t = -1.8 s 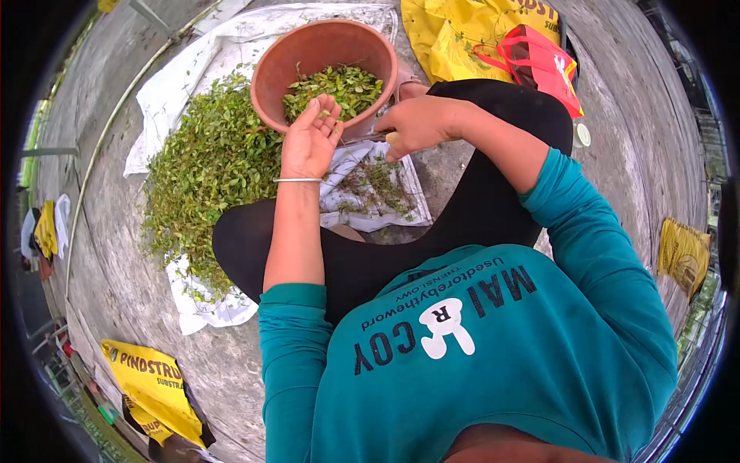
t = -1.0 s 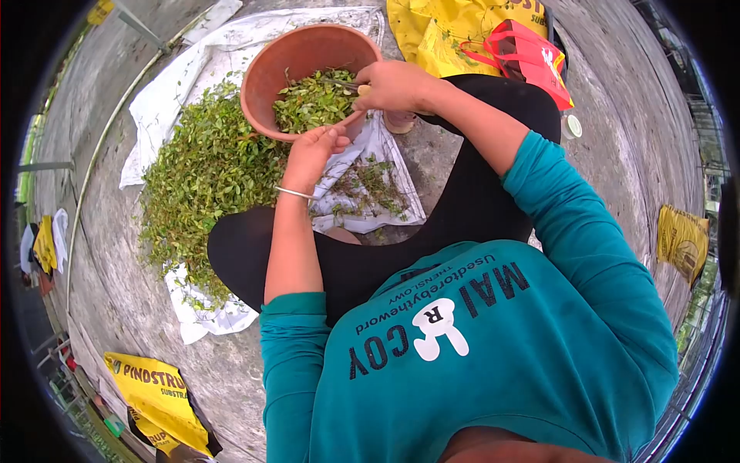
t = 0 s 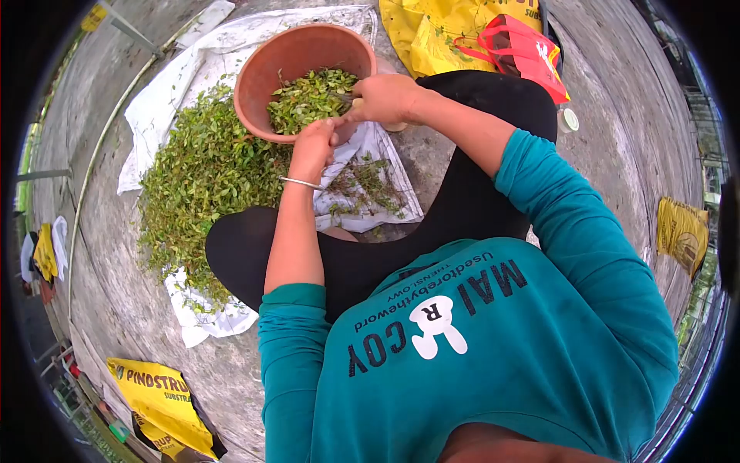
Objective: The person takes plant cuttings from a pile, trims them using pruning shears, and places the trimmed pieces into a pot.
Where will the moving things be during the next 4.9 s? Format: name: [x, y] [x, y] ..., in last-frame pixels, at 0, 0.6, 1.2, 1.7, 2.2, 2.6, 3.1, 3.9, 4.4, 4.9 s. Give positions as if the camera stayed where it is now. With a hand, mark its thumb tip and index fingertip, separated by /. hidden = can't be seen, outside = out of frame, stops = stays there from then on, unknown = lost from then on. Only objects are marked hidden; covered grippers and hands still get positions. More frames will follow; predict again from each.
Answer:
pruning shears with wooden handles: [354, 101] [376, 132] [375, 125] [363, 150] [380, 185] [372, 191] [360, 194] [361, 206] [359, 200] [361, 209]
small thin-stemmed cutting: [341, 118] [346, 137] [319, 136] [332, 138] hidden hidden hidden hidden hidden hidden
left hand: [330, 126]/[342, 124] [346, 138]/[360, 138] [303, 118]/[316, 106] [323, 114]/[338, 103] [291, 84]/[280, 71] [205, 172]/[204, 173] [216, 191]/[213, 186] [207, 83]/[203, 84] [243, 137]/[236, 137] [196, 125]/[200, 123]
right hand: [354, 116]/[368, 103] [379, 152]/[386, 136] [377, 139]/[375, 119] [376, 166]/[378, 147] [391, 198]/[387, 177] [384, 199]/[378, 178] [375, 196]/[369, 177] [378, 211]/[370, 188] [377, 199]/[365, 177] [381, 212]/[367, 189]

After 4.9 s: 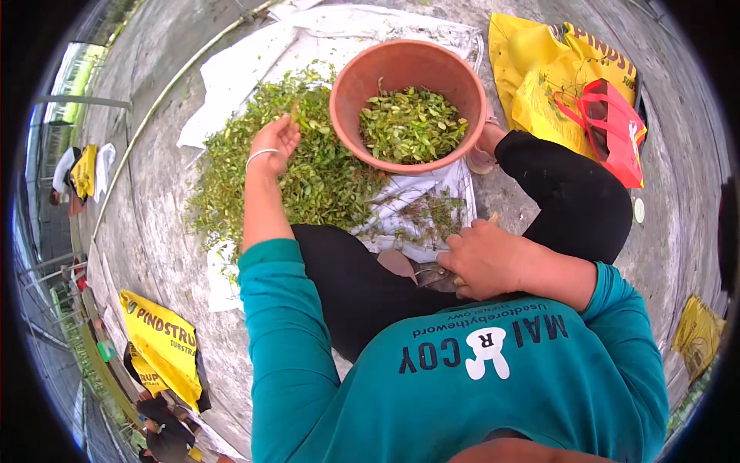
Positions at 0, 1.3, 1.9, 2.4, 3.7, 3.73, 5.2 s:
pruning shears with wooden handles: [445, 275] [423, 273] [432, 264] [432, 287] [496, 197] [497, 197] [520, 253]
left hand: [287, 119]/[291, 118] [381, 105]/[384, 90] [339, 119]/[335, 121] [293, 117]/[297, 114] [265, 180]/[257, 177] [261, 178]/[254, 176] [281, 160]/[281, 155]
right hand: [463, 285]/[456, 257] [440, 282]/[428, 252] [451, 273]/[437, 243] [453, 294]/[440, 267] [492, 246]/[463, 178] [493, 248]/[463, 179] [518, 287]/[497, 222]

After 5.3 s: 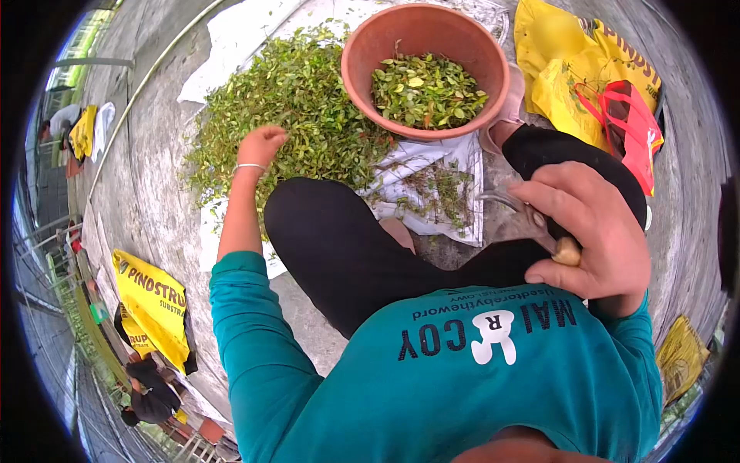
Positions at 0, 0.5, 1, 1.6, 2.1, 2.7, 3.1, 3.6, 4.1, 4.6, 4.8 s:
pruning shears with wooden handles: [543, 233] [541, 237] [539, 241] [543, 243] [533, 226] [537, 234] [532, 233] [517, 210] [520, 210] [537, 225] [536, 230]
cutting with broad green leaves: hidden hidden hidden hidden hidden hidden hidden hidden [327, 77] [268, 126] [276, 143]
left hand: [282, 133]/[281, 130] [291, 157]/[284, 154] [267, 144]/[273, 145] [331, 79]/[328, 79] [340, 121]/[330, 119] [308, 80]/[318, 78] [367, 59]/[366, 42] [347, 98]/[338, 98] [324, 78]/[321, 76] [258, 122]/[250, 113] [266, 147]/[259, 135]

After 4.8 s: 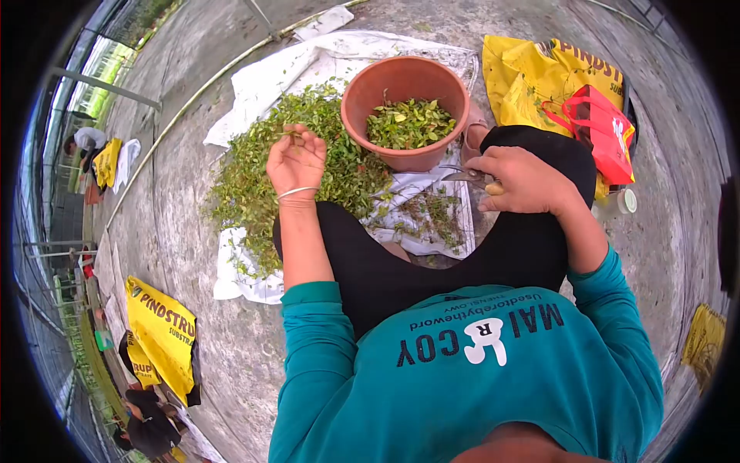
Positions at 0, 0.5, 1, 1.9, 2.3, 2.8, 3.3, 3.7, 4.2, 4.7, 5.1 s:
pruning shears with wooden handles: [483, 182] [461, 166] [458, 173] [456, 178] [455, 178] [454, 185] [446, 144] [434, 110] [440, 112] [447, 135] [440, 154]
cutting with broad green leaves: [296, 135] [381, 148] [415, 171] [409, 147] [404, 149] [414, 153] [414, 121] [382, 119] hidden hidden hidden
long leafy sprig: hidden hidden hidden hidden hidden hidden hidden hidden hidden [323, 117] [210, 117]
left hand: [290, 137]/[286, 129] [378, 141]/[379, 124] [416, 165]/[422, 141] [398, 141]/[404, 133] [399, 140]/[404, 135] [414, 144]/[419, 141] [399, 120]/[409, 112] [385, 128]/[381, 117] [346, 155]/[335, 164] [319, 110]/[322, 116] [208, 134]/[215, 136]
right hand: [491, 206]/[474, 168] [460, 188]/[450, 154] [458, 190]/[454, 171] [457, 199]/[451, 175] [457, 198]/[456, 174] [455, 200]/[457, 183] [449, 162]/[447, 142] [443, 117]/[441, 99] [452, 126]/[435, 101] [457, 147]/[452, 127] [455, 174]/[446, 147]

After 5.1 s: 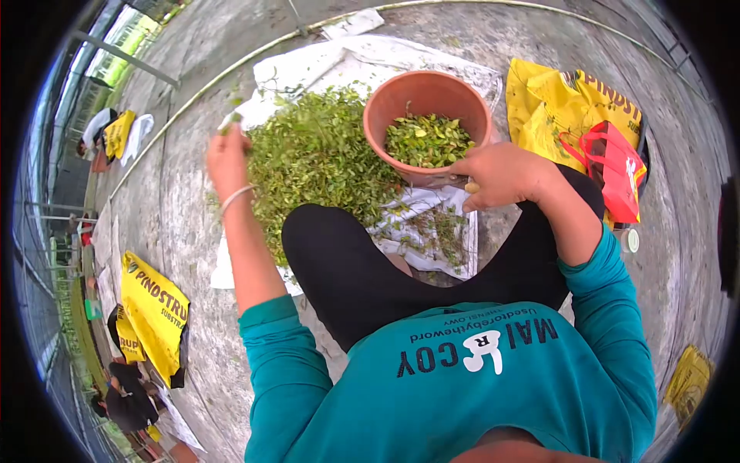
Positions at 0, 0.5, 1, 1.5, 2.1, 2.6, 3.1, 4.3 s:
pruning shears with wooden handles: [461, 182] [442, 202] [443, 191] [471, 195] [442, 214] [461, 162] [460, 144] [457, 142]
long leafy sprig: [234, 111] [287, 141] [394, 167] [439, 151] [402, 161] [416, 148] [424, 152] [432, 154]
left hand: [230, 128]/[237, 131] [291, 161]/[302, 164] [414, 216]/[418, 202] [404, 212]/[410, 191] [397, 153]/[405, 153] [410, 139]/[416, 139] [421, 144]/[428, 145] [427, 158]/[436, 154]
right hand: [474, 204]/[468, 176] [449, 229]/[434, 200] [438, 214]/[417, 193] [465, 218]/[437, 199] [446, 238]/[424, 218] [461, 178]/[457, 160] [456, 159]/[465, 155] [450, 157]/[457, 152]

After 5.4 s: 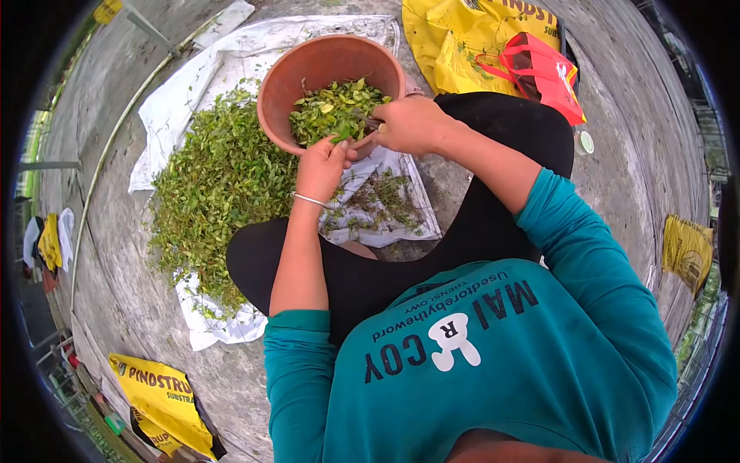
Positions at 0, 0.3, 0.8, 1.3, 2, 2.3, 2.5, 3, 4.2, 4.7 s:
pruning shears with wooden handles: [377, 123] [370, 121] [379, 100] [381, 102] [388, 91] [389, 85] [382, 102] [374, 96] [370, 113] [395, 77]
left hand: [342, 144]/[351, 149] [341, 141]/[353, 147] [350, 140]/[359, 137] [343, 138]/[347, 129] [276, 128]/[286, 123] [224, 146]/[202, 149] [313, 137]/[314, 129] [321, 145]/[325, 145] [328, 139]/[338, 135] [320, 138]/[330, 134]
right hand: [381, 138]/[393, 124] [364, 140]/[366, 136] [360, 108]/[353, 105] [361, 104]/[358, 101] [369, 85]/[367, 92] [370, 84]/[365, 87] [364, 109]/[356, 103] [365, 116]/[364, 104] [373, 138]/[376, 127] [390, 100]/[397, 91]

